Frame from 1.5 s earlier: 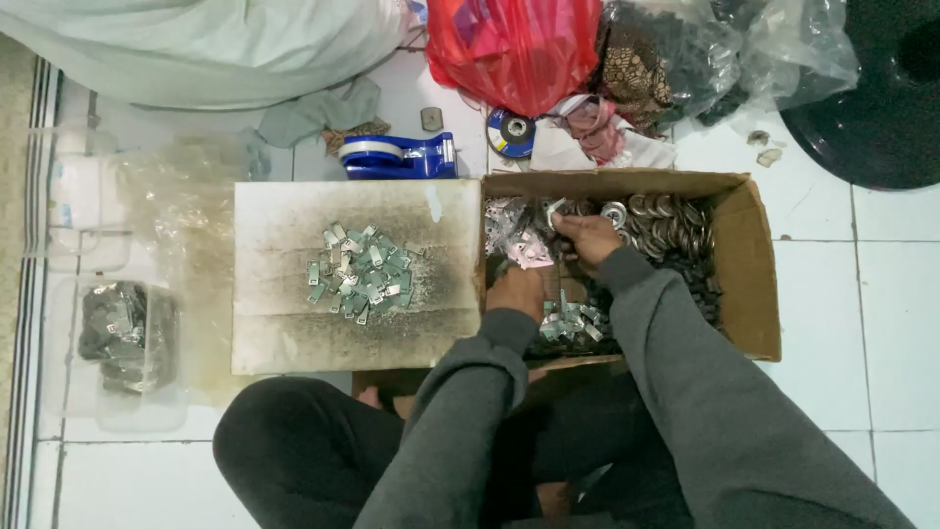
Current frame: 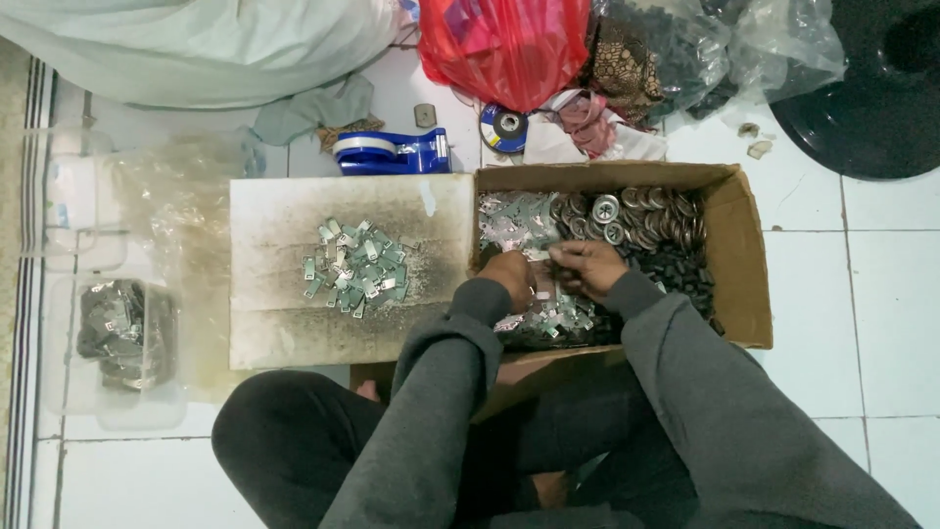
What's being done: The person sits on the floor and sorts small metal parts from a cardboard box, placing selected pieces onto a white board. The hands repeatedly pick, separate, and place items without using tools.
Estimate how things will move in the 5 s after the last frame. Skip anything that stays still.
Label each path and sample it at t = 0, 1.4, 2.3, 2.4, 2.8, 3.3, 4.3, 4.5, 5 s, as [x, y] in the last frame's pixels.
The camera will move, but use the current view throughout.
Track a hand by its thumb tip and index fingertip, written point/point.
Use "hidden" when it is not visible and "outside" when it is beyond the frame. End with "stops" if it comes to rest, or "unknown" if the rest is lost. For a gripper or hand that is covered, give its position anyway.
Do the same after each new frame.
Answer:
bunch of small metal plates: hidden hidden [560, 300] [564, 299] [580, 296] [466, 270] hidden hidden hidden
left hand: [528, 296]/[530, 293] [518, 295]/[502, 277] [514, 286]/[525, 285] [506, 297]/[512, 293] [496, 287]/[510, 292] [371, 239]/[437, 245] [500, 288]/[498, 265] [539, 315]/[529, 298] [528, 314]/[525, 317]
right hand: [550, 254]/[547, 251] [557, 292]/[561, 297] [556, 316]/[560, 320] [555, 313]/[557, 306] [592, 292]/[561, 282] [475, 234]/[447, 245] [554, 241]/[559, 230] [569, 289]/[579, 275] [575, 309]/[589, 310]

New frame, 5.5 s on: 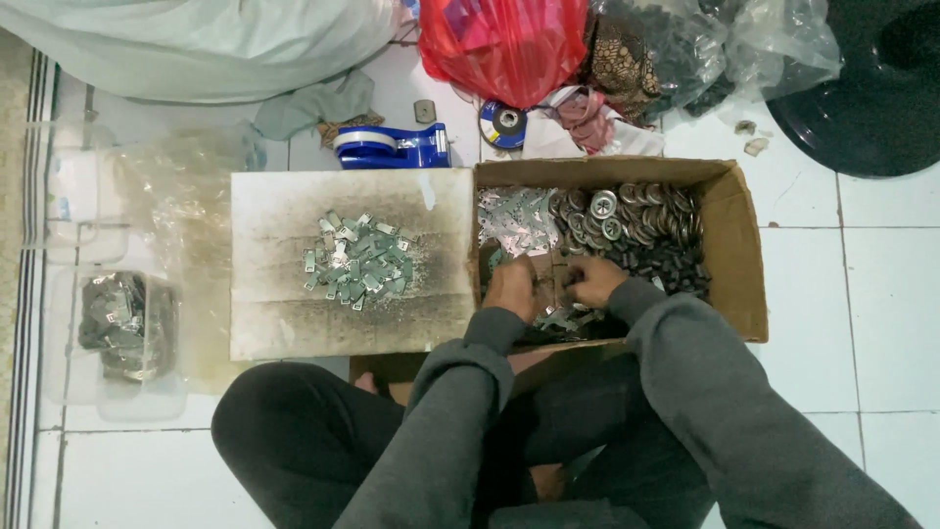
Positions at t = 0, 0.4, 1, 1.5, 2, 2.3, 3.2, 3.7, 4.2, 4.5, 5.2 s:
left hand: [528, 288]/[528, 279] [532, 284]/[529, 273] [530, 308]/[525, 317] [543, 296]/[532, 301] [527, 307]/[523, 315] [533, 298]/[531, 311] [519, 236]/[525, 236] [507, 227]/[489, 220] [523, 280]/[522, 273] [522, 285]/[523, 296] [561, 275]/[557, 288]
right hand: [565, 290]/[563, 280] [561, 318]/[568, 295] [559, 274]/[563, 266] [562, 289]/[585, 293] [563, 302]/[585, 302] [567, 276]/[583, 290] [563, 218]/[563, 219] [553, 219]/[538, 184] [548, 274]/[551, 263] [576, 255]/[580, 255] [591, 282]/[597, 271]

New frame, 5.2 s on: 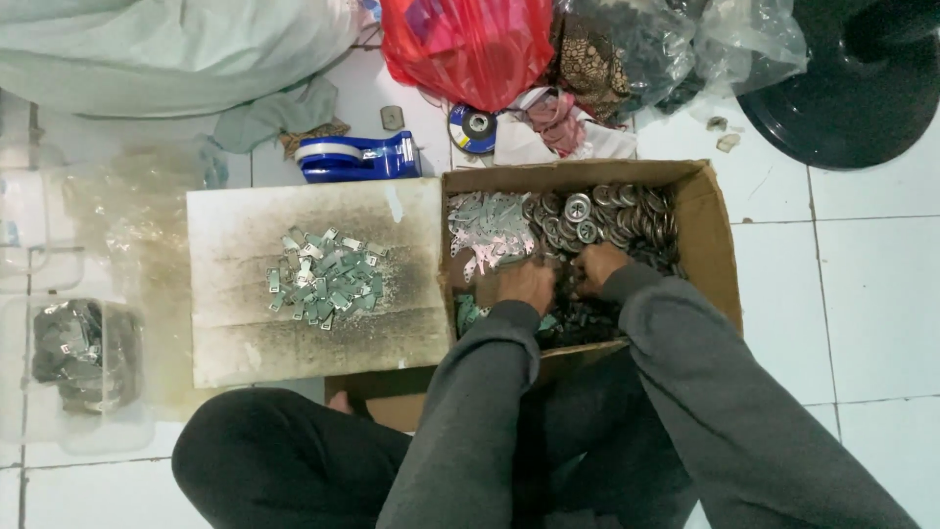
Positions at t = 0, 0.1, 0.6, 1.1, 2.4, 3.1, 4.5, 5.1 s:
bunch of small metal plates: hidden hidden hidden hidden hidden hidden [596, 279] [497, 272]
left hand: [543, 283]/[540, 297] [542, 283]/[541, 298] [515, 274]/[514, 277] [512, 286]/[511, 291] [537, 297]/[537, 305] [545, 297]/[541, 304] [553, 292]/[541, 289] [490, 289]/[479, 285]
right hand: [574, 289]/[579, 278] [578, 285]/[585, 274] [565, 264]/[573, 270] [560, 314]/[567, 300] [632, 276]/[642, 280] [614, 297]/[612, 286] [598, 273]/[604, 274] [494, 259]/[489, 261]

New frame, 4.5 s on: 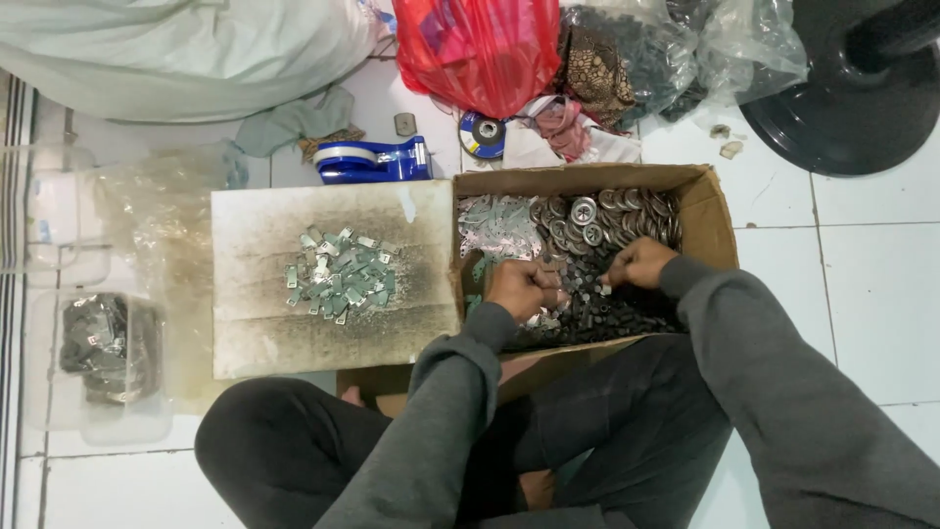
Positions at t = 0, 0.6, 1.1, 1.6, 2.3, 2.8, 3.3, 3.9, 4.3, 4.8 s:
bunch of small metal plates: [604, 282] [507, 272] [339, 255] hidden hidden hidden hidden hidden hidden hidden
left hand: [561, 294]/[550, 291] [501, 288]/[490, 285] [329, 276]/[333, 261] [347, 266]/[347, 251] [520, 307]/[517, 309] [526, 298]/[525, 305] [523, 288]/[522, 285] [521, 299]/[520, 296] [516, 289]/[515, 286] [528, 276]/[492, 243]
right hand: [605, 276]/[611, 277] [505, 260]/[500, 262] [350, 266]/[344, 249] [435, 226]/[424, 209] [582, 280]/[588, 267] [589, 259]/[587, 262] [540, 307]/[552, 285] [547, 327]/[558, 313] [558, 324]/[562, 313] [576, 281]/[573, 281]

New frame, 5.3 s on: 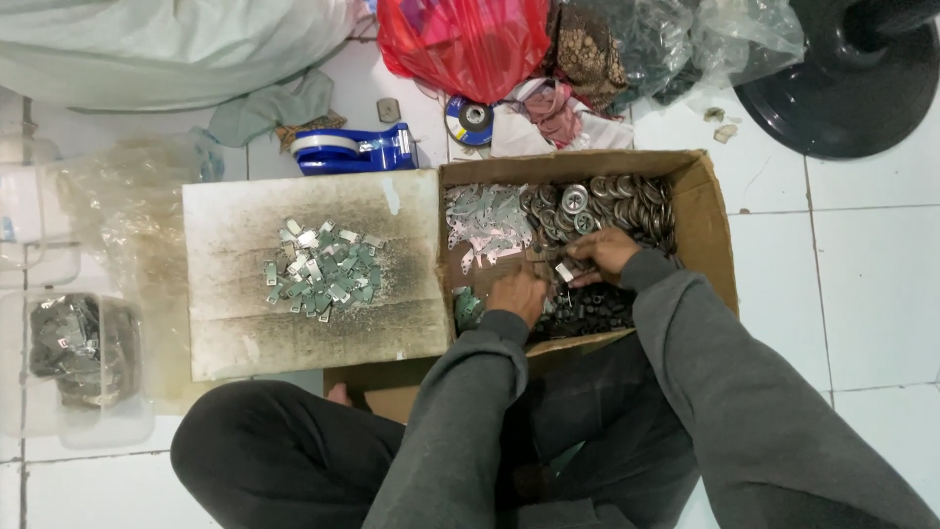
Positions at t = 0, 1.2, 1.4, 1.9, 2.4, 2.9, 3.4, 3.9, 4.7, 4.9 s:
bunch of small metal plates: [564, 272] hidden hidden [597, 235] hidden hidden hidden hidden [598, 303] [599, 289]
left hand: [534, 294]/[529, 298] [530, 311]/[529, 305] [533, 306]/[531, 316] [550, 306]/[545, 313] [537, 293]/[538, 296] [555, 306]/[552, 303] [567, 294]/[560, 302] [552, 312]/[547, 310] [523, 315]/[512, 320] [522, 310]/[519, 289]
right hand: [569, 250]/[570, 249] [553, 265]/[575, 258] [567, 260]/[576, 258] [607, 242]/[604, 231] [614, 231]/[617, 236] [627, 219]/[632, 221] [589, 243]/[596, 250] [582, 301]/[589, 291] [596, 307]/[600, 297] [602, 279]/[603, 284]

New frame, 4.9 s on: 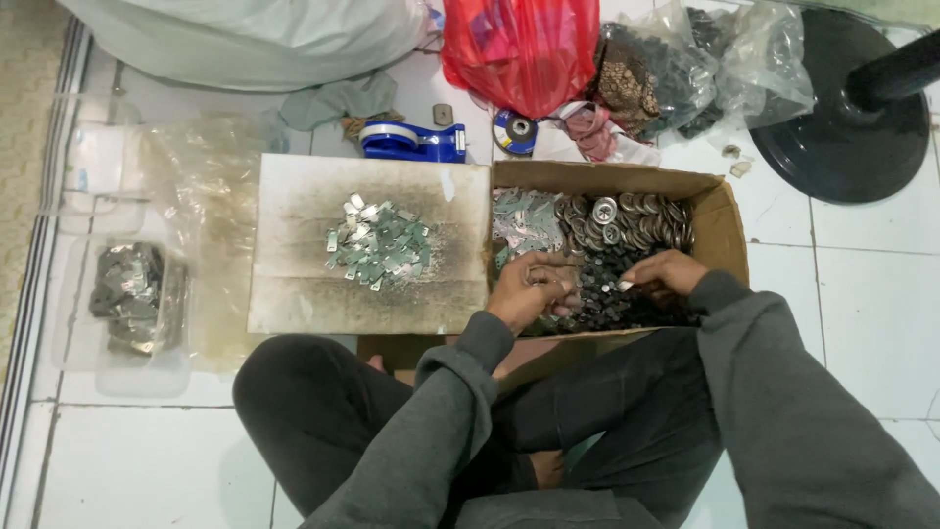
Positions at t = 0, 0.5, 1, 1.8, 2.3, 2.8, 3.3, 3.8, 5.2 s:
bunch of small metal plates: [626, 285] [536, 256] [401, 242] hidden hidden hidden hidden hidden hidden
bunch of small metal plates: [540, 278] [473, 270] [359, 244] hidden hidden hidden hidden hidden hidden
left hand: [568, 282]/[563, 268] [439, 224]/[482, 242] [323, 191]/[351, 207] [537, 305]/[535, 282] [523, 303]/[522, 306] [549, 309]/[546, 305] [555, 303]/[550, 314] [555, 315]/[552, 310] [557, 307]/[555, 291]
right hand: [630, 276]/[630, 281] [535, 235]/[515, 240] [398, 225]/[400, 212] [568, 289]/[564, 275] [554, 306]/[554, 288] [570, 293]/[576, 284] [599, 248]/[601, 235] [578, 265]/[578, 261] [579, 274]/[581, 269]

